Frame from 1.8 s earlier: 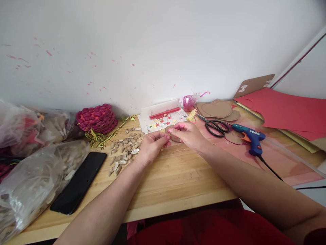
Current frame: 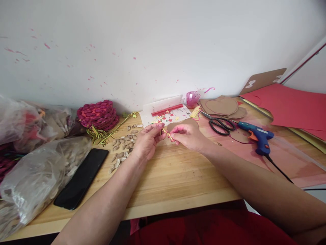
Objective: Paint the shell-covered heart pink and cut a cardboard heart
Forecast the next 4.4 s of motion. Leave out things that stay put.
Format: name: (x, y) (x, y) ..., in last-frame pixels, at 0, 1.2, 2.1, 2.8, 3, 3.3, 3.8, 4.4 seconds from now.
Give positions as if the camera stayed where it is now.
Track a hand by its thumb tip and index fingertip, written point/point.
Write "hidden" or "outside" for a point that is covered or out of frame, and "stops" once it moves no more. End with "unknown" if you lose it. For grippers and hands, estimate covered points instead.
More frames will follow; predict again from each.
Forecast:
short yellow and dark cord strands: (168, 135) (166, 131) (164, 129) (158, 131) (159, 130) (162, 131) (168, 133) (166, 133)
left hand: (164, 124)/(163, 126) (162, 123)/(162, 123) (160, 122)/(159, 122) (154, 122)/(154, 120) (155, 121)/(155, 119) (161, 123)/(160, 123) (165, 125)/(163, 125) (169, 127)/(166, 127)
right hand: (169, 137)/(172, 138) (165, 136)/(172, 140) (168, 137)/(171, 136) (169, 143)/(171, 146) (169, 137)/(170, 139) (168, 131)/(168, 127) (168, 132)/(172, 134) (168, 135)/(170, 135)

